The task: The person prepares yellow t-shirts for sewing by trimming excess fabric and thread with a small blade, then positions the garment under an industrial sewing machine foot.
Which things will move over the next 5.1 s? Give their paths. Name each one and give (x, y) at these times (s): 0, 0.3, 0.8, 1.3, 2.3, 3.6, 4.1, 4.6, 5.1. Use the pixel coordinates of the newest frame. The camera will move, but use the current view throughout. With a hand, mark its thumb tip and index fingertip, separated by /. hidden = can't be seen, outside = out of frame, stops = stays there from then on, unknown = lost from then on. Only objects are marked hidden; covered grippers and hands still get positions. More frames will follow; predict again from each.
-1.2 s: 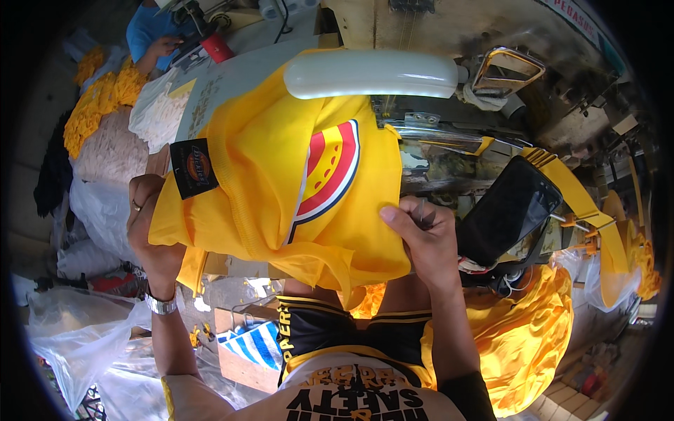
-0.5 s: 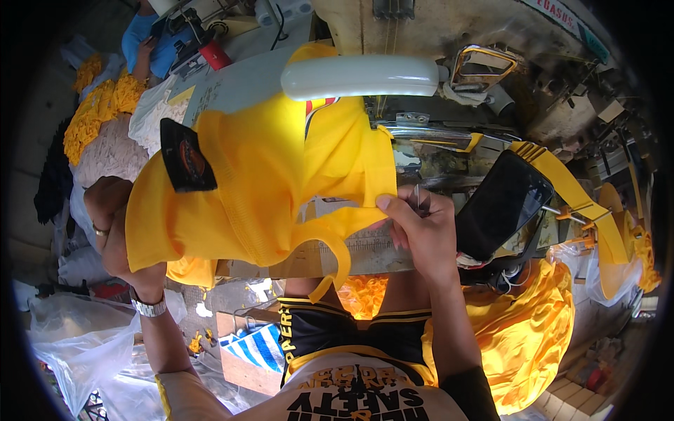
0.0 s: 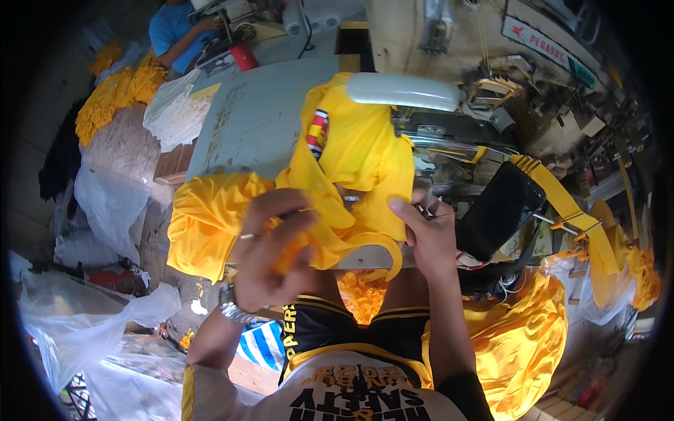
yellow Dickies logo shirt: (316, 189) (309, 185) (306, 167) (306, 167) (289, 173) (223, 215) (214, 232) (190, 269) (172, 285)
small metal thread snips: (425, 207) (425, 204) (435, 211) (435, 216) (406, 224) (435, 289) hidden hidden hidden
left hand: (319, 243)/(311, 203) (336, 128)/(348, 111) (390, 194)/(392, 164) (371, 210)/(382, 199) (362, 135)/(365, 111) (149, 150)/(152, 150) (211, 278)/(221, 286) (116, 362)/(115, 349) (79, 332)/(77, 330)
right hand: (395, 202)/(396, 206) (393, 204)/(395, 204) (395, 207)/(407, 190) (400, 205)/(409, 187) (380, 221)/(386, 201) (412, 287)/(419, 275) (223, 199)/(231, 189) (246, 149)/(268, 136) (300, 142)/(276, 117)

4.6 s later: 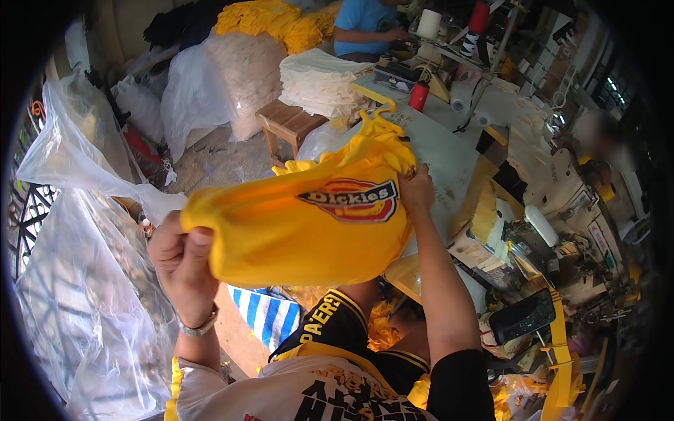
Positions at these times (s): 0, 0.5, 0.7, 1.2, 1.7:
yellow Dickies logo shirt: (316, 216) (307, 216) (278, 232) (414, 265) (425, 257)
left hand: (196, 229)/(207, 217) (111, 157)/(110, 153) (144, 43)/(149, 41) (489, 211)/(489, 207) (497, 227)/(503, 226)
right hand: (394, 168)/(411, 171) (472, 207)/(475, 184) (472, 350)/(476, 347) (434, 380)/(442, 373) (481, 260)/(473, 265)

